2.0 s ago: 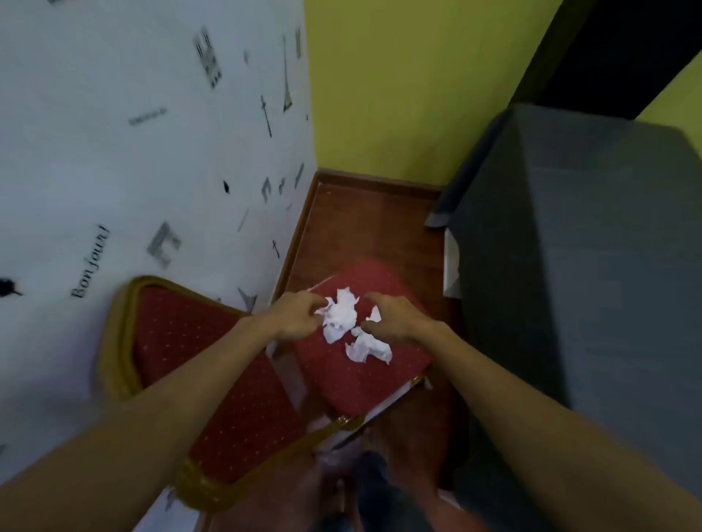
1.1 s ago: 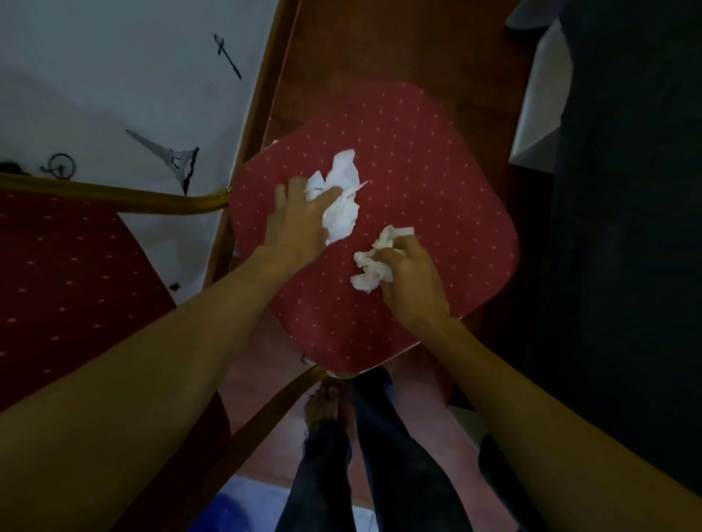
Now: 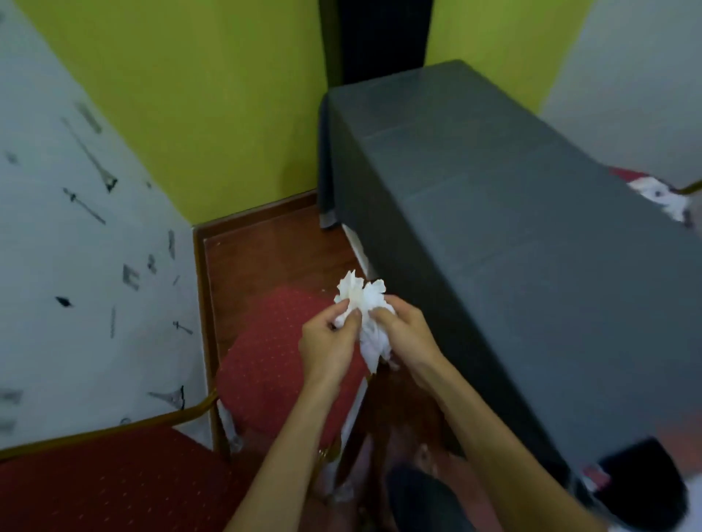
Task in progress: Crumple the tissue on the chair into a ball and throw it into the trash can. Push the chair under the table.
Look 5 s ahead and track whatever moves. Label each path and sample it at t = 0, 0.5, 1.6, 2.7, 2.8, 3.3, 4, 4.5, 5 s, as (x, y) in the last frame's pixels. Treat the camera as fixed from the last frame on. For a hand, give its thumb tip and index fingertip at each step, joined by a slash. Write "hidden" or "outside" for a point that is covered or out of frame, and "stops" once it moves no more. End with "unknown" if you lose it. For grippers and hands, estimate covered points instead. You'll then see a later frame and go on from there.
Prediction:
crumpled white tissue: (364, 307) (625, 333) (656, 479) (605, 483) stops
left hand: (356, 311)/(351, 298) (640, 342)/(650, 329) (677, 475)/(687, 478) outside outside (403, 404)/(399, 378) outside/(97, 521) outside (35, 518)/outside
right hand: (371, 312)/(361, 301) (660, 347)/(652, 334) (684, 485)/(677, 481) outside outside (481, 404)/(473, 405) (202, 531)/outside outside outside/(109, 508)

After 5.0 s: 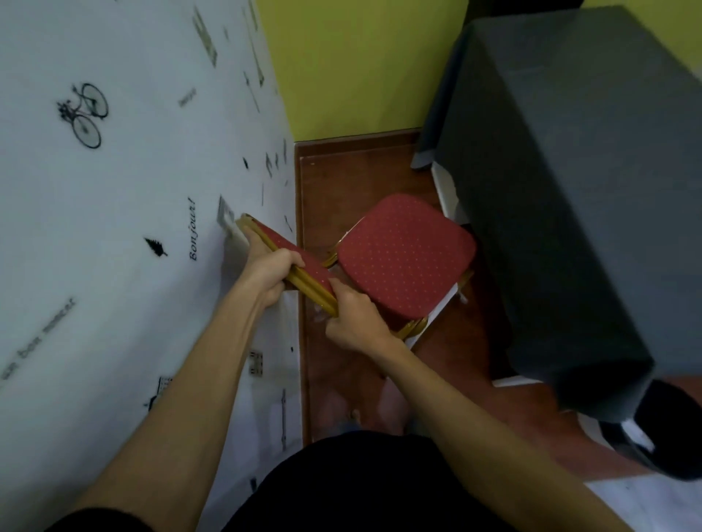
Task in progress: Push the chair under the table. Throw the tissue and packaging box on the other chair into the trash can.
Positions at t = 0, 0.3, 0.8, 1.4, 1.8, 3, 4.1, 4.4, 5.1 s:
red chair with gold frame: (373, 269) (403, 258) (448, 240) (472, 208) (476, 203) (460, 182) (451, 186) stops
left hand: (300, 268)/(244, 227) (330, 246)/(284, 203) (384, 200)/(361, 157) (438, 144)/(413, 103) (449, 128)/(428, 91) (469, 117)/(449, 81) (552, 202)/(557, 188) (664, 301)/(670, 288) outside
right hand: (330, 323)/(330, 282) (352, 300)/(356, 264) (397, 256)/(409, 219) (443, 195)/(456, 166) (450, 179)/(464, 150) (468, 173)/(480, 141) (554, 234)/(590, 212) (671, 335)/outside outside

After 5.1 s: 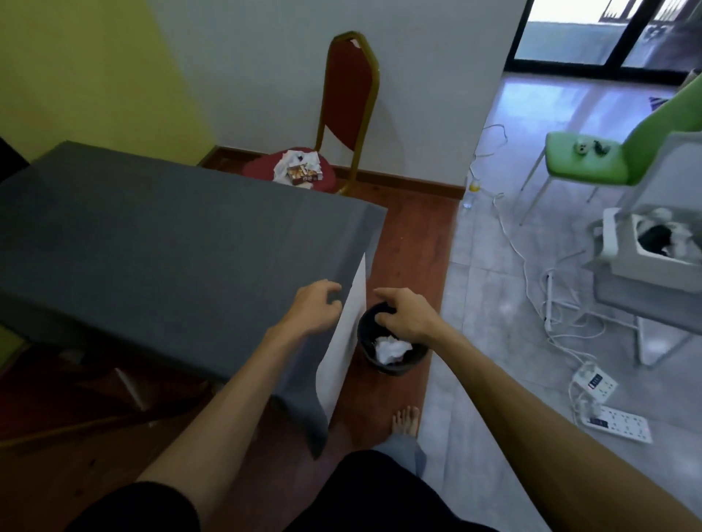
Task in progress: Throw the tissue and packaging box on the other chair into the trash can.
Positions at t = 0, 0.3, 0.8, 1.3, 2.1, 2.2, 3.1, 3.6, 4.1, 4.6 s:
left hand: (334, 302)/(337, 286) (365, 258)/(362, 246) (404, 232)/(399, 226) (440, 210)/(434, 206) (379, 159)/(371, 158) (371, 156)/(363, 156) (315, 118)/(309, 123) (305, 148)/(307, 148) (301, 168)/(296, 181) (298, 166)/(300, 176)
right hand: (382, 317)/(379, 291) (403, 266)/(394, 249) (433, 227)/(423, 217) (467, 197)/(455, 192) (397, 157)/(388, 158) (386, 154)/(377, 158) (325, 114)/(318, 119) (322, 136)/(313, 139) (313, 163)/(292, 161) (311, 159)/(305, 162)

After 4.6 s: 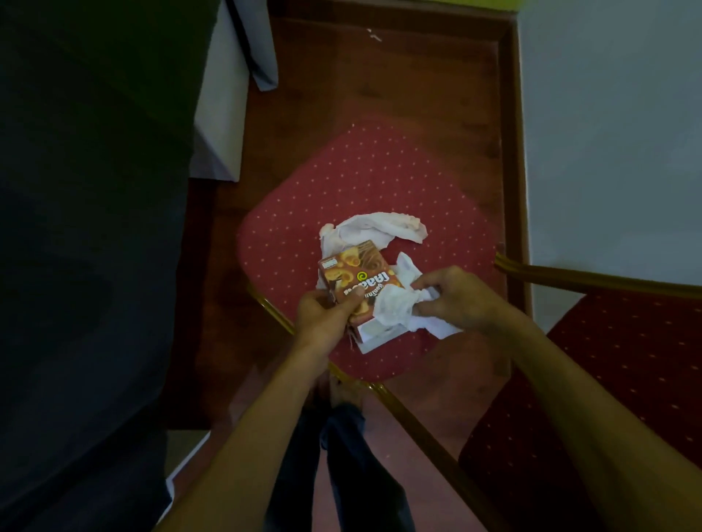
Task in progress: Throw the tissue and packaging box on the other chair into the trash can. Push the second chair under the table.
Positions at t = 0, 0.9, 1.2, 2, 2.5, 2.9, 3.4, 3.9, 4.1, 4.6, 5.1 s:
brown snack box: (360, 287) (318, 292) (308, 282) hidden hidden outside outside outside stops
torn white tissue: (404, 298) (354, 295) (348, 278) hidden outside outside outside outside stops
left hand: (363, 289)/(347, 294) (313, 287)/(302, 282) (312, 295)/(308, 277) unknown
right hand: (411, 310)/(409, 288) (345, 306)/(359, 286) (349, 299)/(339, 269) unknown

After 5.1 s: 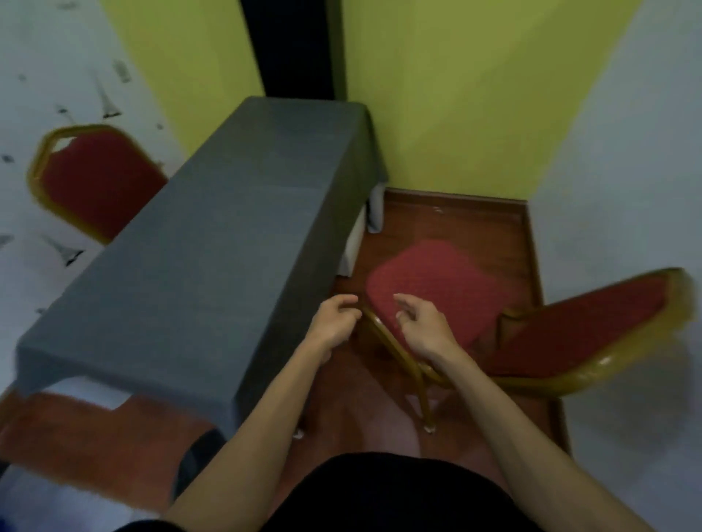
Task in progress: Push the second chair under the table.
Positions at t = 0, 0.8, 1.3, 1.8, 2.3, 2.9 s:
red chair with gold frame: (483, 324) (483, 324) (554, 301) (502, 273) (455, 244) (438, 208)
left hand: (358, 311)/(360, 299) (648, 338)/(624, 330) (639, 356)/(603, 308) (566, 307)/(538, 267) (514, 274)/(488, 240) (482, 234)/(460, 203)
right hand: (399, 315)/(392, 297) outside (635, 298)/(637, 301) (562, 250)/(562, 252) (510, 212)/(512, 212) (469, 171)/(471, 173)

